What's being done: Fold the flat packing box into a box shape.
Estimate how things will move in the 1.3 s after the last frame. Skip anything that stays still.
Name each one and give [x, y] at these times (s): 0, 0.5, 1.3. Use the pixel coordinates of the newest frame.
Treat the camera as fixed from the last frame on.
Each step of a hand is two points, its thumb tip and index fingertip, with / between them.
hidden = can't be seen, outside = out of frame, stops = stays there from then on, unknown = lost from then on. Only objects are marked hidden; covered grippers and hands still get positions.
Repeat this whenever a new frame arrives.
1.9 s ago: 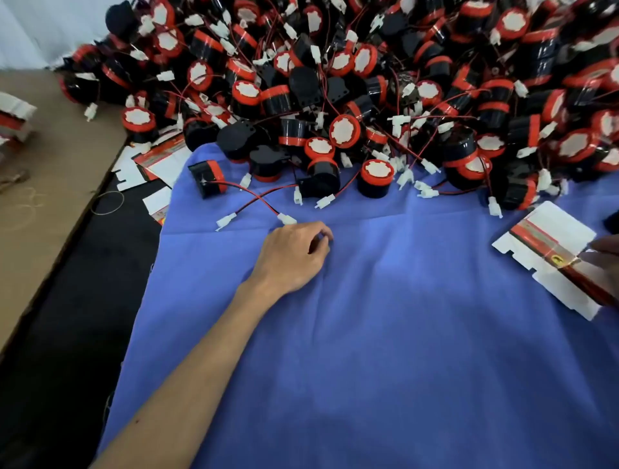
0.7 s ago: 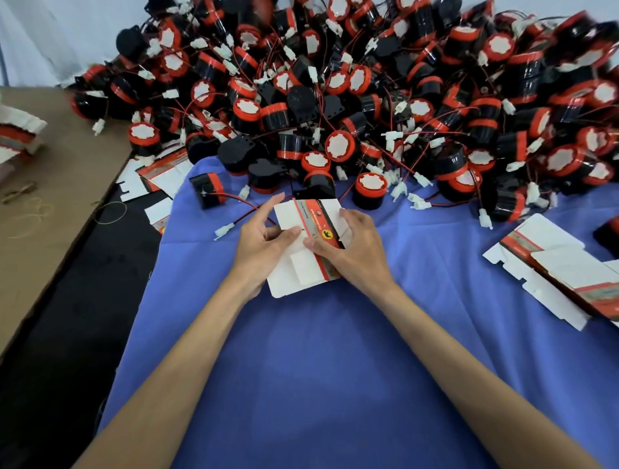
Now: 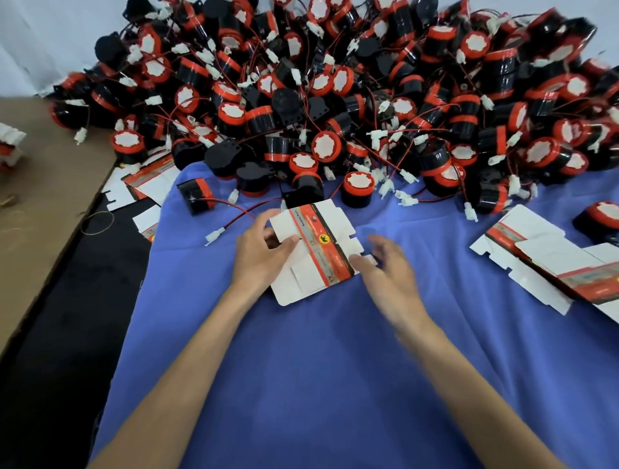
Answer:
red and white packing box: [317, 250] [320, 249] [308, 232]
left hand: [296, 234]/[285, 211] [300, 235]/[287, 207] [307, 216]/[294, 222]
right hand: [350, 253]/[360, 234] [355, 218]/[355, 220] [335, 230]/[331, 208]

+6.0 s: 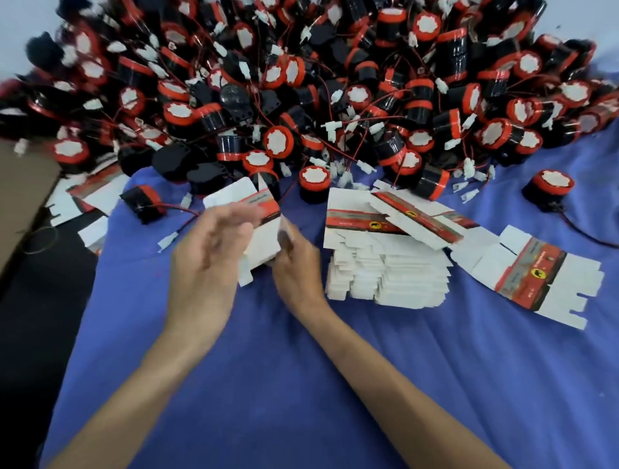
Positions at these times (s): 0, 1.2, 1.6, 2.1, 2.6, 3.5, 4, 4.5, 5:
red and white packing box: [253, 222] [252, 244] [264, 246] [275, 263] [266, 281] [289, 279] [275, 285] [269, 287] [270, 287]
left hand: [256, 225]/[268, 211] [248, 266]/[247, 234] [267, 287]/[244, 225] [233, 248]/[240, 215] [251, 280]/[255, 228] [262, 269]/[269, 249] [268, 276]/[252, 240] [253, 264]/[250, 255] [246, 259]/[238, 236]
right hand: [280, 244]/[267, 224] [300, 238]/[303, 214] [283, 257]/[289, 206] [280, 247]/[286, 208] [286, 267]/[287, 221] [324, 221]/[272, 240] [349, 215]/[264, 247] [293, 243]/[274, 218] [286, 248]/[282, 246]

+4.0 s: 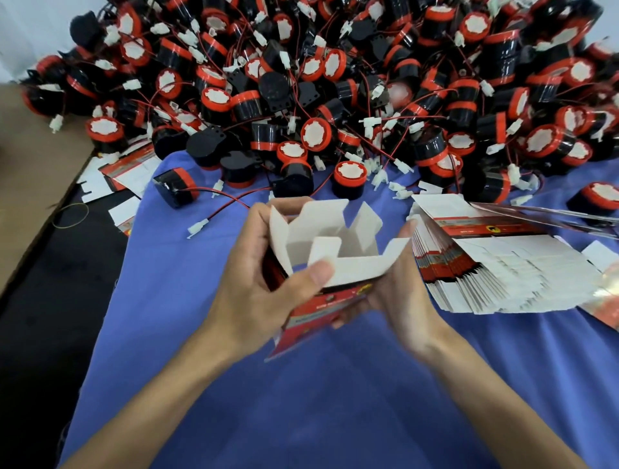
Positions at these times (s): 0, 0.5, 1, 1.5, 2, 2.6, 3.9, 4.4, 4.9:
red and white packing box: [327, 276] [321, 277] [321, 278] [319, 285] [322, 290] [342, 254] hidden [343, 254] [325, 243]
left hand: [327, 265]/[316, 224] [308, 251]/[310, 240] [298, 246]/[292, 220] [291, 246]/[274, 246] [294, 261]/[292, 236] [315, 203]/[353, 191] unknown
right hand: [405, 209]/[310, 237] [350, 233]/[326, 206] [338, 238]/[341, 234] [354, 240]/[358, 227] [348, 251]/[330, 250] [379, 217]/[393, 192] unknown

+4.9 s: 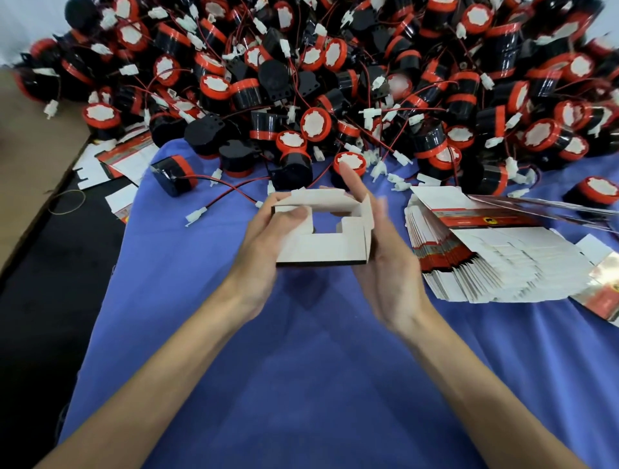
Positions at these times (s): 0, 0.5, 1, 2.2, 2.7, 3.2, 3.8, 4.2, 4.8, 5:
red and white packing box: [324, 230] [334, 230] [323, 195] [360, 230] [348, 223] [334, 220] [334, 227] [340, 233] [344, 222] [348, 210]
left hand: [303, 211]/[312, 210] [339, 202]/[338, 182] [336, 183]/[305, 147] [347, 241]/[379, 180] [344, 196]/[354, 165] [331, 196]/[308, 188] [317, 228]/[329, 227] [321, 238]/[332, 239] [365, 218]/[353, 194] [340, 225]/[299, 158]
right hand: [363, 193]/[345, 162] [341, 221]/[328, 174] [379, 188]/[341, 163] [352, 211]/[354, 180] [350, 228]/[347, 178] [342, 228]/[354, 170] [349, 240]/[355, 180] [343, 238]/[352, 180] [339, 237]/[375, 161] [323, 268]/[339, 180]

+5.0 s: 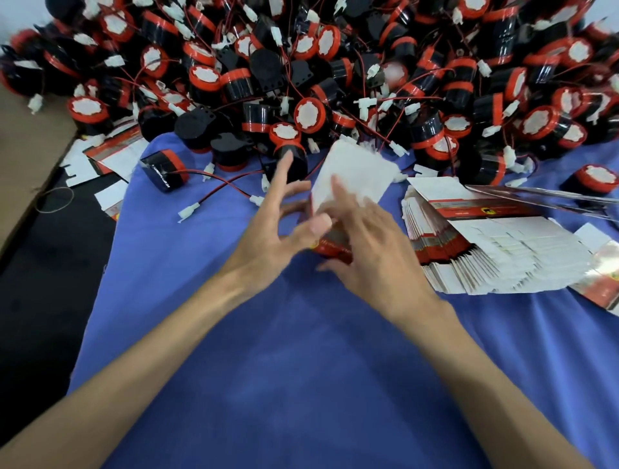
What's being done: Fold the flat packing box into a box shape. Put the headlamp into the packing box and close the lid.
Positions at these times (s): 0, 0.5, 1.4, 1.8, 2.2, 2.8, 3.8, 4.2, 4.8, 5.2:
red and white packing box: [343, 203] [310, 226] [291, 211] [296, 208] [299, 222] [299, 222] [299, 222] [288, 224] [277, 215] [279, 212]
black and red headlamp with wires: [345, 157] [345, 157] [371, 151] [382, 131] [335, 128] [288, 143] [304, 135] [283, 157] [275, 195] [281, 200]
left hand: [335, 219]/[293, 150] [272, 239]/[302, 214] [280, 222]/[272, 185] [284, 215]/[273, 177] [348, 162]/[308, 90] [317, 173]/[298, 108] [306, 182]/[276, 118] [275, 210]/[277, 189] [248, 208]/[256, 166] [252, 207]/[261, 171]
right hand: [319, 262]/[334, 172] [341, 227]/[336, 218] [357, 145]/[362, 126] [407, 119]/[382, 102] [309, 134]/[320, 99] [339, 148]/[331, 141] [257, 138]/[294, 136] [252, 185]/[274, 108] [297, 213]/[264, 152] [289, 217]/[278, 168]

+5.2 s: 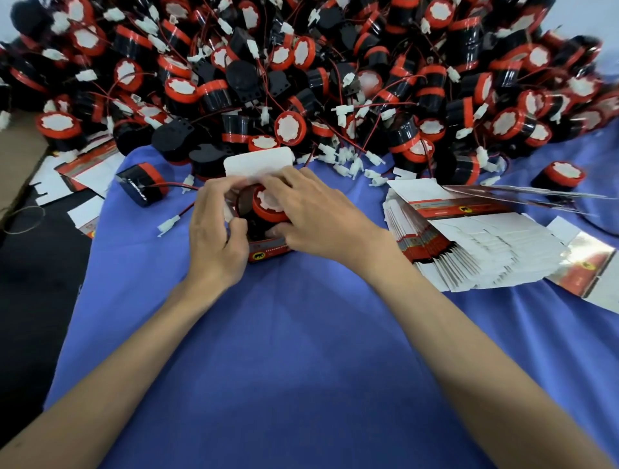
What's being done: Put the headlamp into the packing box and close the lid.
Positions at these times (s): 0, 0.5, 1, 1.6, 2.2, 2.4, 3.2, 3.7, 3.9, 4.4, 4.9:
red and white packing box: [261, 220] [269, 217] [271, 215] [273, 217] [275, 216] [274, 215] [264, 214] [265, 208] [265, 206] [262, 216] [269, 228]
black and red headlamp with wires: [263, 208] [273, 221] [276, 217] [275, 221] [278, 219] [280, 222] [266, 220] [262, 213] [263, 216] [264, 221] hidden
left hand: [235, 217]/[242, 181] [242, 221]/[251, 211] [245, 222]/[254, 208] [257, 225]/[258, 209] [270, 212]/[266, 208] [262, 215]/[282, 205] [269, 208]/[249, 227] [286, 212]/[268, 184] [287, 214]/[247, 176] [253, 187]/[272, 179] [259, 217]/[244, 190]
right hand: [273, 225]/[259, 177] [278, 218]/[273, 210] [302, 214]/[282, 201] [292, 212]/[276, 215] [298, 212]/[289, 210] [298, 206]/[283, 200] [292, 204]/[294, 212] [287, 210]/[309, 226] [286, 217]/[295, 188] [289, 194]/[289, 186] [271, 218]/[263, 198]

